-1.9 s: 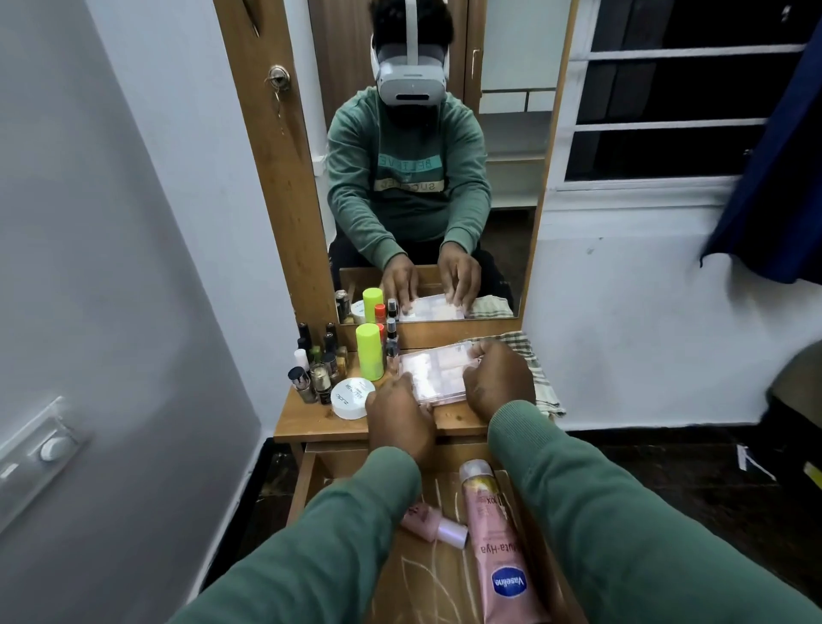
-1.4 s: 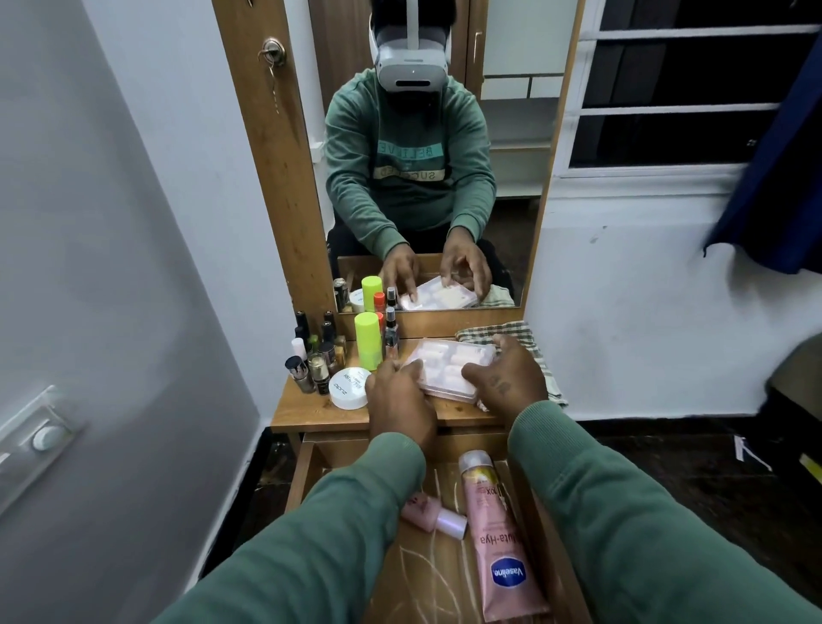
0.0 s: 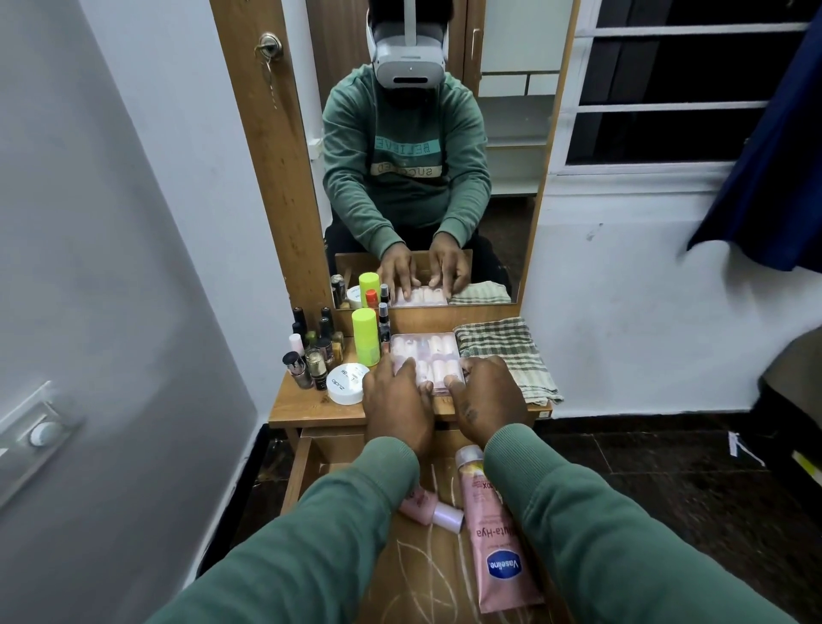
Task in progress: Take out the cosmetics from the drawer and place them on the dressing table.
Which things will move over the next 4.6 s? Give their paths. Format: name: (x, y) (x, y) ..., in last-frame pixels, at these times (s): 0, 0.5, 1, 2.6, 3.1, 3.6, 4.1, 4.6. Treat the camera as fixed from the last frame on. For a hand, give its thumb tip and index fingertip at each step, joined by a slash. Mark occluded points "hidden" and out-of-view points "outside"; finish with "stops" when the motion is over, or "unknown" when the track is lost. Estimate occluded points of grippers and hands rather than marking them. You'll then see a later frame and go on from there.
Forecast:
small pink bottle: (428, 508) (428, 508) (414, 517) (404, 356) stops
pink Vaseline lotion tube: (493, 531) (493, 531) (493, 531) (493, 531) (493, 568) (481, 563) (474, 448) (444, 353)
left hand: (420, 380)/(408, 358) (437, 469)/(438, 472) (415, 513)/(409, 488) (414, 386)/(405, 360) (480, 547)/(468, 537) (456, 575)/(452, 561) (446, 457)/(456, 435) (421, 366)/(432, 360)
right hand: (452, 373)/(465, 363) (437, 473)/(444, 473) (422, 509)/(426, 493) (440, 367)/(429, 358) (483, 523)/(483, 498) (466, 549)/(479, 486) (471, 454)/(466, 390) (435, 374)/(442, 341)

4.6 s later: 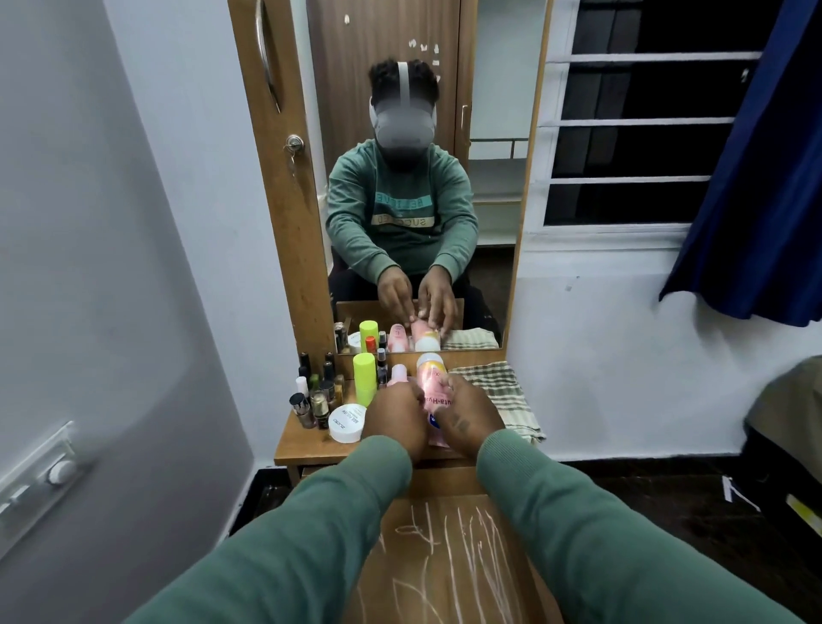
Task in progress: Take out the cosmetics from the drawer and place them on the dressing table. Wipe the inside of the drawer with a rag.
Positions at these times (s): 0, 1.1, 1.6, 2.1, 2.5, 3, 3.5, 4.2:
checked cloth rag: (501, 396) (501, 396) (498, 391) (542, 439) (528, 473) (416, 540) (460, 511) (374, 495)
left hand: (415, 406)/(426, 400) (487, 428)/(503, 395) (500, 432)/(497, 416) (521, 444)/(528, 415) (500, 416)/(503, 409) (377, 558)/(383, 522) (370, 580)/(379, 546) (372, 559)/(373, 563)
right hand: (428, 414)/(435, 383) (507, 406)/(516, 362) (527, 437)/(512, 439) (536, 423)/(536, 431) (536, 428)/(516, 425) (424, 550)/(416, 526) (449, 497)/(458, 499) (379, 517)/(367, 497)

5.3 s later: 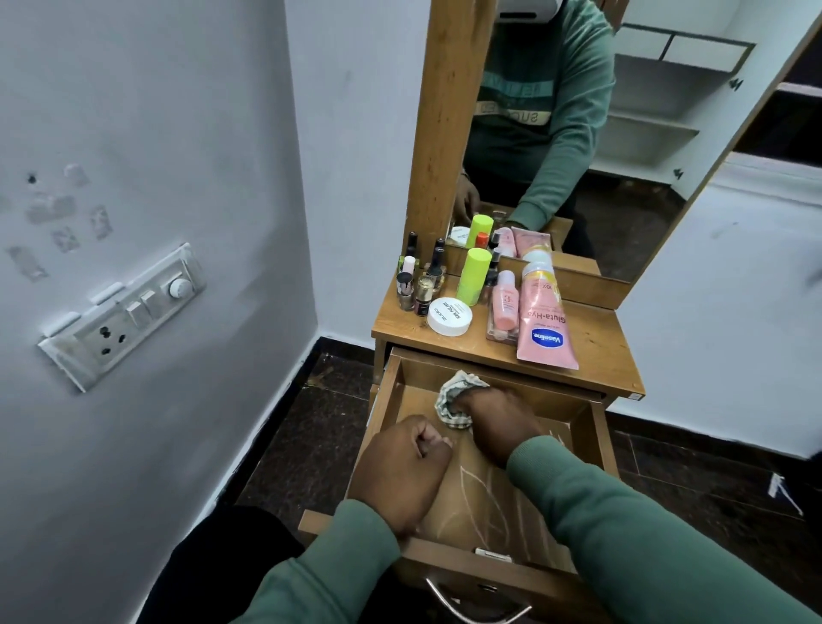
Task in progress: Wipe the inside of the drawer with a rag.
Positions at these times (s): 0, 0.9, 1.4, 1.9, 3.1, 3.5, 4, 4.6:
checked cloth rag: (457, 396) (532, 409) (470, 399) (412, 389) (523, 441) (520, 447) (464, 432) (405, 426)
left hand: (449, 438)/(443, 453) (423, 418)/(432, 439) (339, 379)/(396, 405) (323, 381)/(388, 404) (340, 378)/(397, 414) (338, 377)/(398, 414) (315, 384)/(383, 410) (298, 391)/(376, 406)
right hand: (477, 409)/(446, 395) (545, 436)/(541, 428) (489, 424)/(466, 397) (424, 416)/(397, 394) (563, 449)/(545, 445) (551, 453)/(541, 438) (480, 446)/(461, 417) (407, 448)/(386, 450)

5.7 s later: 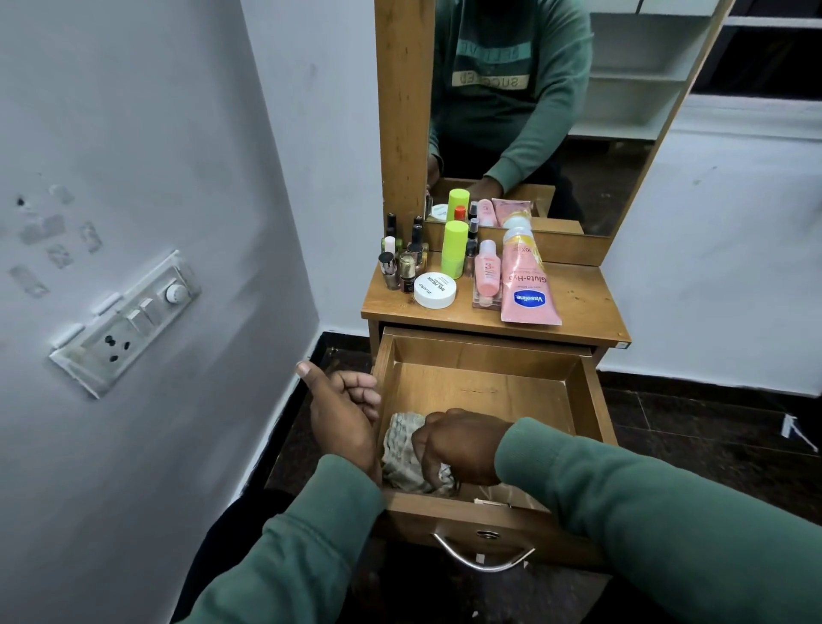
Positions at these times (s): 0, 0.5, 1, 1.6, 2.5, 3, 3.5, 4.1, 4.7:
checked cloth rag: (411, 454) (402, 403) (408, 472) (474, 458) (497, 474) (509, 482) (514, 416) (523, 461) (519, 479)
left hand: (301, 364)/(379, 382) (298, 366)/(378, 381) (301, 366)/(381, 382) (304, 365)/(383, 381) (397, 361)/(420, 399) (484, 459)/(495, 455) (483, 452)/(489, 440) (479, 449)/(481, 442) (433, 397)/(442, 411)
right hand: (452, 466)/(432, 482) (415, 398)/(391, 382) (422, 453)/(393, 452) (489, 461)/(480, 449) unknown

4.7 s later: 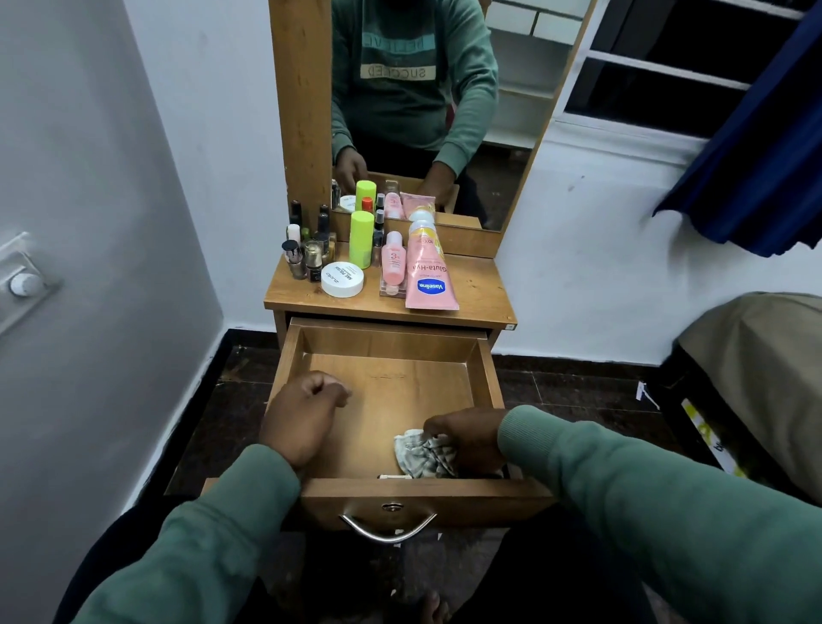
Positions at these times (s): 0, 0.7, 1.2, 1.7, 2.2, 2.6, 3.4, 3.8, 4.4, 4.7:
checked cloth rag: (425, 454) (314, 441) (346, 395) (340, 398) (320, 380) (317, 421) (367, 453) (433, 455) (447, 418) (440, 391)
left hand: (341, 384)/(351, 397) (173, 375)/(275, 362) (160, 379)/(278, 360) (163, 377)/(280, 360) (172, 375)/(282, 366) (173, 372)/(284, 366) (178, 369)/(284, 363) (181, 366)/(284, 363) (197, 362)/(297, 364) (202, 356)/(300, 363)
right hand: (456, 460)/(426, 439) (319, 454)/(316, 428) (363, 386)/(362, 383) (339, 435)/(320, 380) (319, 382)/(306, 363) (334, 433)/(294, 414) (399, 460)/(357, 473) (457, 467)/(434, 471) (470, 429)/(451, 408) (468, 398)/(457, 402)

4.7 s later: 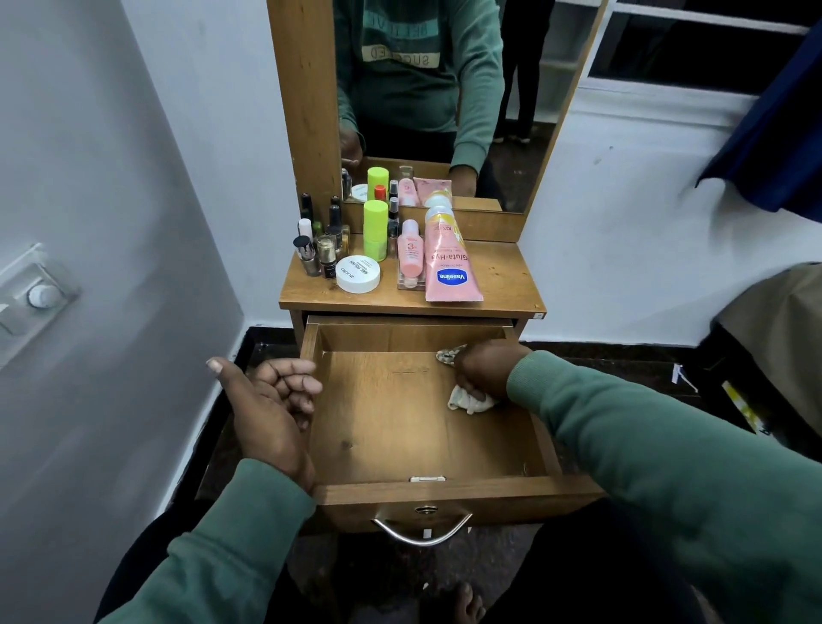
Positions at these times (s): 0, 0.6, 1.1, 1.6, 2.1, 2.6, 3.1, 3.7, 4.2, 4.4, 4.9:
checked cloth rag: (465, 386) (443, 381) (367, 370) (470, 417) (489, 457) (482, 456) (347, 458) (415, 394) (432, 388) (460, 385) (570, 337)
left hand: (214, 363)/(316, 366) (210, 368)/(312, 367) (209, 366)/(312, 367) (209, 367)/(311, 369) (207, 366)/(310, 367) (211, 365)/(312, 366) (206, 364)/(305, 363) (434, 394)/(409, 399) (430, 379)/(435, 353) (439, 366)/(456, 345) (500, 341)/(500, 358)
right hand: (495, 393)/(483, 397) (442, 395)/(447, 367) (395, 380)/(363, 360) (484, 432)/(457, 386) (476, 470)/(473, 439) (453, 462)/(453, 444) (323, 445)/(323, 437) (416, 368)/(411, 370) (486, 345)/(470, 370) (498, 374)/(470, 375) (578, 324)/(580, 306)

